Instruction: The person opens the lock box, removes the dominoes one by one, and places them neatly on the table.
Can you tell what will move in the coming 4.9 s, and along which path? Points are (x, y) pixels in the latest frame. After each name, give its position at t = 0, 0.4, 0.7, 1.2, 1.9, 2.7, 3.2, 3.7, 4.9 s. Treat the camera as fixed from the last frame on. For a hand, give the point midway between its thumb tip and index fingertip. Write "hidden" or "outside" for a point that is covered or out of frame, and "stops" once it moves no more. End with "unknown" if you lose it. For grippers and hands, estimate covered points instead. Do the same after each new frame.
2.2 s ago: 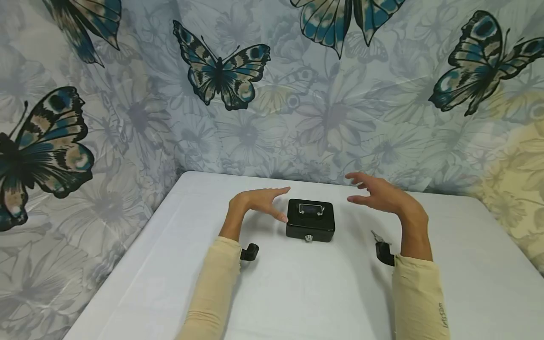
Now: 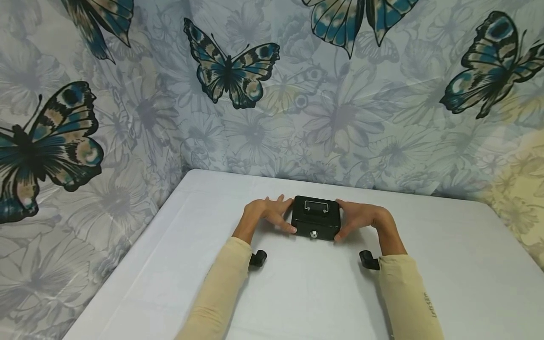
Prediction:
right hand: (343, 218) (341, 215) (341, 216) (341, 216) (343, 210) (343, 214) (373, 212) (400, 233) (396, 242)

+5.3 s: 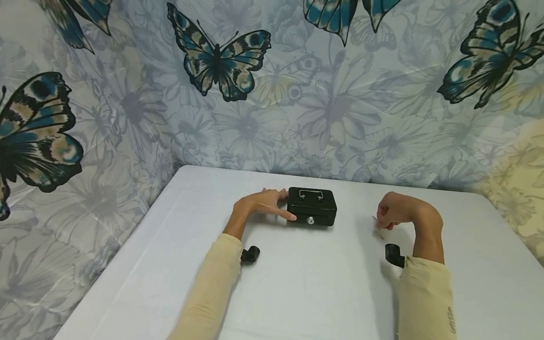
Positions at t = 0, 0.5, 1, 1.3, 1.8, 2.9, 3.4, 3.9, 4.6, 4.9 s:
small silver keys on a ring: (378, 228) (372, 217) (369, 216) (365, 216) (360, 217) (322, 227) (318, 228) (317, 227) (313, 228) (312, 228)
right hand: (391, 227) (383, 220) (380, 219) (377, 219) (370, 218) (333, 226) (327, 228) (325, 226) (321, 223) (319, 222)

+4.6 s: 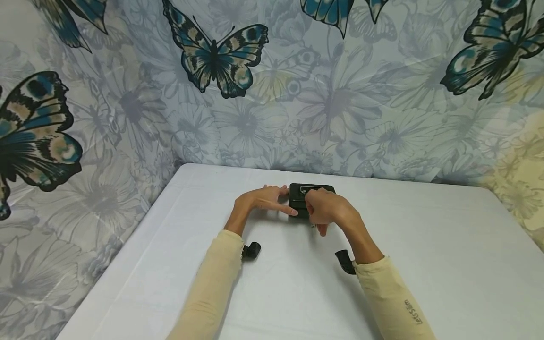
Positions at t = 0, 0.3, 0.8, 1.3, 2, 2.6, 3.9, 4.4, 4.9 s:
right hand: (322, 220) (320, 219) (316, 216) (327, 218) (322, 224) (324, 225) (319, 226) (320, 233) (320, 240)

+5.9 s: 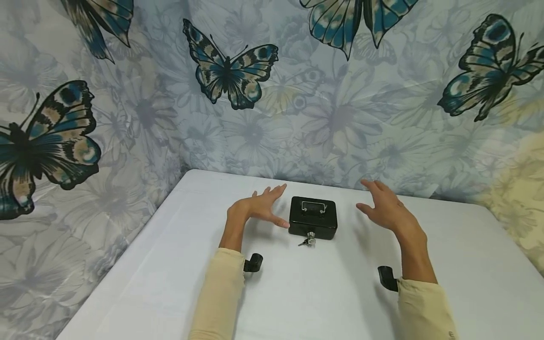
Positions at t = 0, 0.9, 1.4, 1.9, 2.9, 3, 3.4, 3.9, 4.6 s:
left hand: (294, 204) (296, 213) (300, 216) (303, 217) unknown
right hand: (368, 195) (342, 202) (330, 216) (329, 219) (334, 193) (336, 189) (338, 183) (344, 183) (346, 185)

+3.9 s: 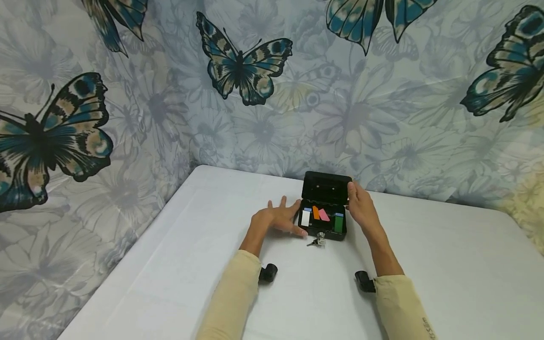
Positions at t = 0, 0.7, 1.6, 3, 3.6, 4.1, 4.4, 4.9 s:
light blue domino: (339, 214) (339, 214) (339, 214) (337, 210) (333, 209) (334, 208) (343, 204) (356, 203)
right hand: (357, 184) (359, 186) (357, 195) (343, 210) (342, 210) (344, 205) (353, 201) (366, 200)

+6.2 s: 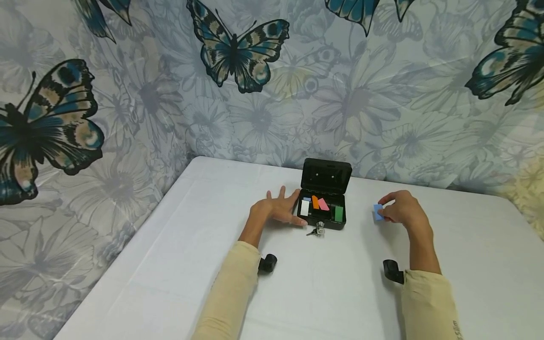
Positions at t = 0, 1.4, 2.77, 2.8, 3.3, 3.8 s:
right hand: (388, 210) (393, 216) (372, 203) (371, 203) (357, 204) (347, 207)

